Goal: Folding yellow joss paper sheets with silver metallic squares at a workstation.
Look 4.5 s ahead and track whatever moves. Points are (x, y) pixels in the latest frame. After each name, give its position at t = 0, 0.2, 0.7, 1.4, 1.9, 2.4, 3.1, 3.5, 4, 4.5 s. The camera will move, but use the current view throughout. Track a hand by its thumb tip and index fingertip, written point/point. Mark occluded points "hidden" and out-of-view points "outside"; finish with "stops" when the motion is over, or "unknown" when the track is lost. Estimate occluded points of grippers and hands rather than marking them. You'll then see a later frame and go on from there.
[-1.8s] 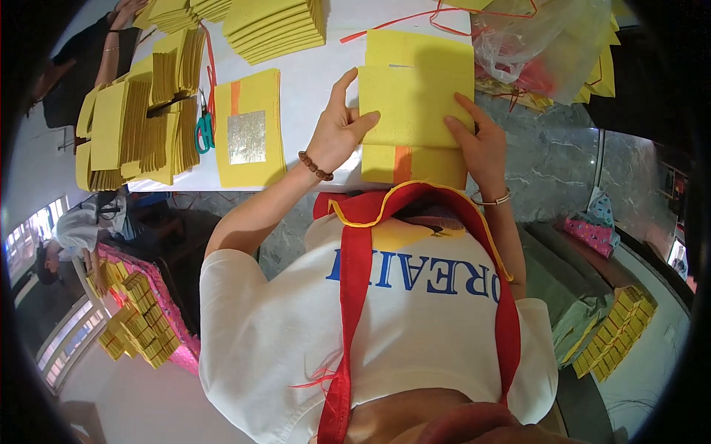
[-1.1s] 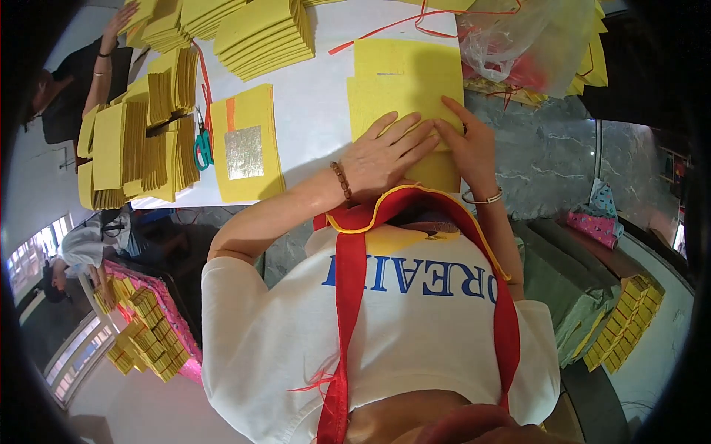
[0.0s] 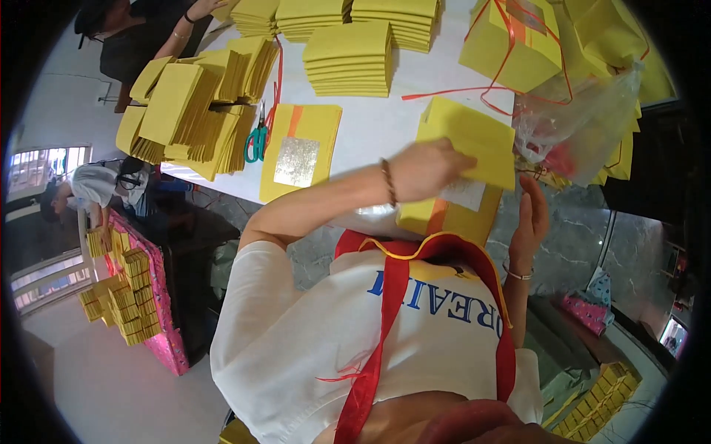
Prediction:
folded yellow joss paper packet: (469, 150) (402, 38) (358, 44) (354, 47) (344, 45) hidden hidden hidden hidden hidden
folded yellow joss paper packet: hidden hidden hidden hidden hidden (460, 169) (460, 184) (459, 184) (458, 192) (461, 176)
left hand: (452, 178)/(471, 162) (366, 50)/(390, 28) (340, 54)/(359, 37) (336, 74)/(359, 47) (362, 83)/(380, 53) (416, 230)/(432, 208) (423, 208)/(422, 207) (424, 205)/(426, 202) (404, 198)/(431, 191) (422, 170)/(409, 178)
right hand: (526, 196)/(528, 178) (529, 203)/(530, 189) (511, 209)/(511, 195) (506, 207)/(506, 195) (499, 214)/(503, 201) (496, 203)/(491, 194) (509, 205)/(490, 196) (487, 209)/(490, 196) (484, 221)/(489, 211) (486, 201)/(495, 182)

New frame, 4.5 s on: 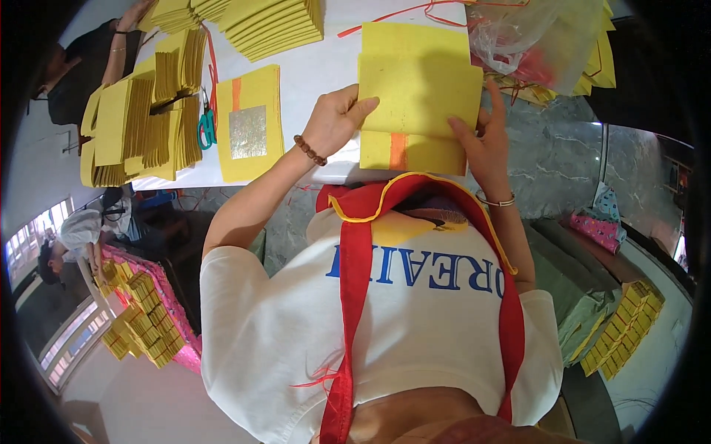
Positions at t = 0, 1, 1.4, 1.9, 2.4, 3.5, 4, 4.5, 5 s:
folded yellow joss paper packet: (420, 97) (416, 96) (414, 94) (414, 91) outside (276, 2) (278, 2) (279, 2) (280, 13)
left hand: (373, 100)/(363, 113) (419, 114)/(425, 82) (417, 124)/(424, 90) (415, 119)/(429, 85) (249, 9)/outside (263, 30)/(284, 0) (259, 15)/outside (252, 14)/(266, 23) (249, 28)/(255, 12)
right hand: (455, 118)/(462, 95) (453, 108)/(459, 90) (426, 156)/(436, 122) (489, 121)/(474, 101) (496, 117)/(482, 104) (432, 45)/(421, 28) outside outside (299, 10)/outside

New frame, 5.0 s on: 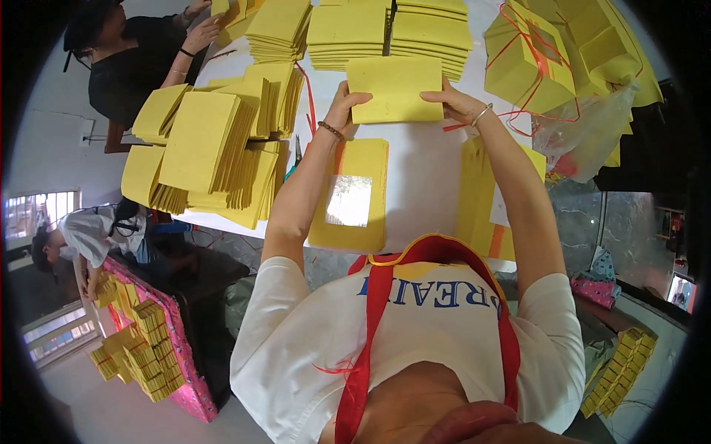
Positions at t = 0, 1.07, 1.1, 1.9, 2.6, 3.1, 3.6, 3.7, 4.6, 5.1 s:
folded yellow joss paper packet: (394, 89) hidden hidden hidden hidden hidden (407, 84) (404, 85) (317, 51) (411, 106)
stack of folded yellow joss paper packets: (394, 92) (413, 78) (414, 79) (414, 97) (403, 104) (402, 106) (402, 100) (403, 102) (436, 73) (514, 62)
left hand: (369, 96)/(369, 78) (340, 63)/(352, 45) (341, 65)/(355, 47) (370, 89)/(363, 69) (372, 93)/(352, 78) (380, 98)/(348, 81) (359, 99)/(349, 87) (365, 101)/(332, 70) (314, 73)/(314, 64) (404, 126)/(412, 111)
right hand: (420, 96)/(429, 71) (453, 85)/(421, 81) (453, 86)/(420, 83) (442, 103)/(410, 101) (436, 105)/(402, 103) (438, 108)/(403, 106) (431, 98)/(413, 98) (427, 93)/(414, 97) (471, 63)/(459, 65) (561, 87)/(541, 79)

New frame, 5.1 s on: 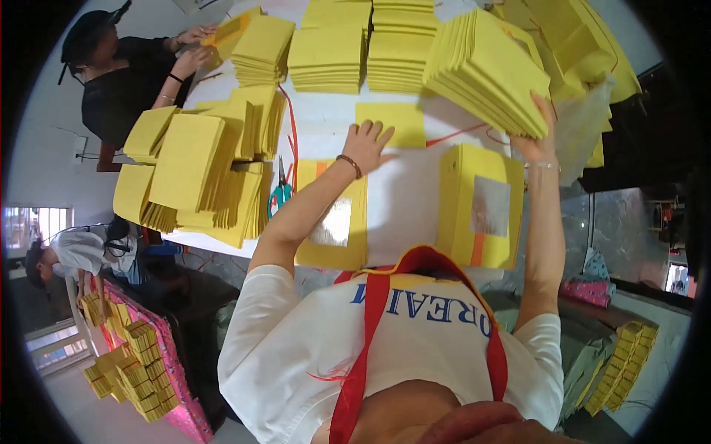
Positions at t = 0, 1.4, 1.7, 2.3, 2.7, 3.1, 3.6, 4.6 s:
stack of folded yellow joss paper packets: (487, 73) outside (340, 11) (341, 10) (342, 7) (343, 4) (352, 4) (352, 4)
thick stack of joss sheets with silver squares: (483, 206) (483, 206) (483, 206) (483, 206) (483, 206) (483, 206) (483, 206) (472, 196)
left hand: (384, 144)/(391, 129) outside (325, 1)/(331, 5) outside/(335, 2) outside/(333, 7) outside outside (432, 185)/(430, 173)
right hand: (533, 93)/(514, 87) (473, 74)/(466, 65) (518, 125)/(511, 115) (516, 136)/(508, 126) (526, 148)/(520, 137) (536, 159)/(529, 146) (553, 212)/(547, 200) (512, 201)/(493, 192)

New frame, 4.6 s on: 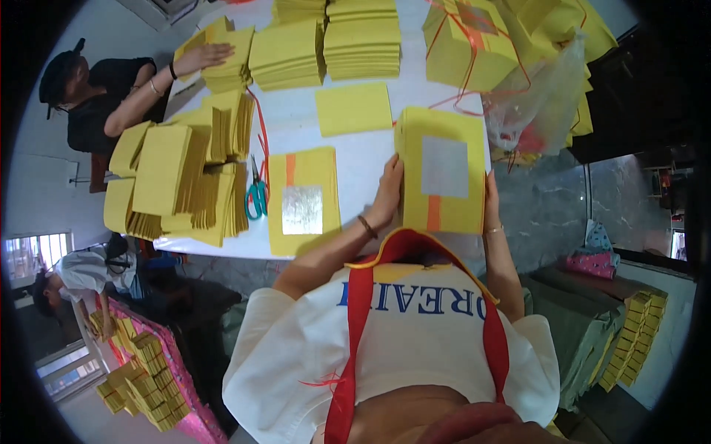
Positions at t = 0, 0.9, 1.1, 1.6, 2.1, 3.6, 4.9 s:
folded yellow joss paper packet: (354, 109) (347, 111) (349, 109) (356, 117) (357, 130) stops
thick stack of joss sheets with silver squares: (442, 169) (449, 171) (450, 171) (451, 170) (455, 173) (451, 186) (460, 240)
left hand: (401, 164)/(401, 153) (351, 128)/(354, 107) (354, 129)/(355, 108) (358, 142)/(368, 120) (410, 166)/(408, 150) (394, 177)/(395, 158) (430, 247)/(438, 226)
right hand: (490, 171)/(469, 164) (505, 172)/(483, 161) (505, 174)/(484, 163) (509, 177)/(490, 164) (492, 173)/(473, 167) (502, 159)/(483, 143) (479, 234)/(472, 216)

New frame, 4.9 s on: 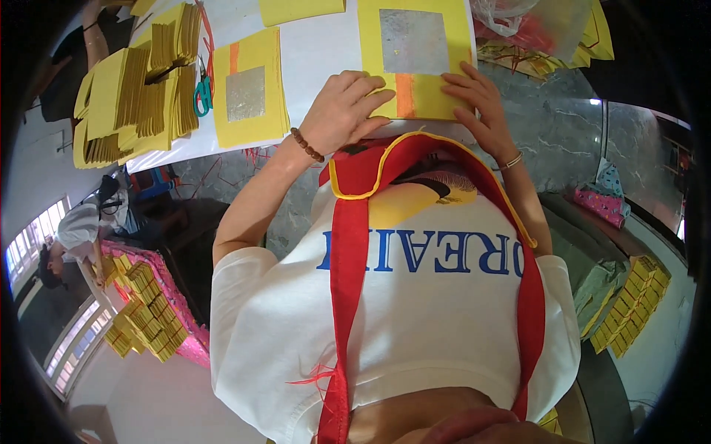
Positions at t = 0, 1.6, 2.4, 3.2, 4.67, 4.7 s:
left hand: (384, 120)/(392, 91) (385, 98)/(388, 84) (383, 122)/(413, 95) (382, 110)/(388, 95) (377, 84)/(377, 77) (377, 80)/(376, 73)
right hand: (454, 111)/(445, 88) (453, 104)/(451, 78) (458, 82)/(454, 69) (463, 80)/(457, 67) (462, 87)/(462, 67) (462, 89)/(463, 66)

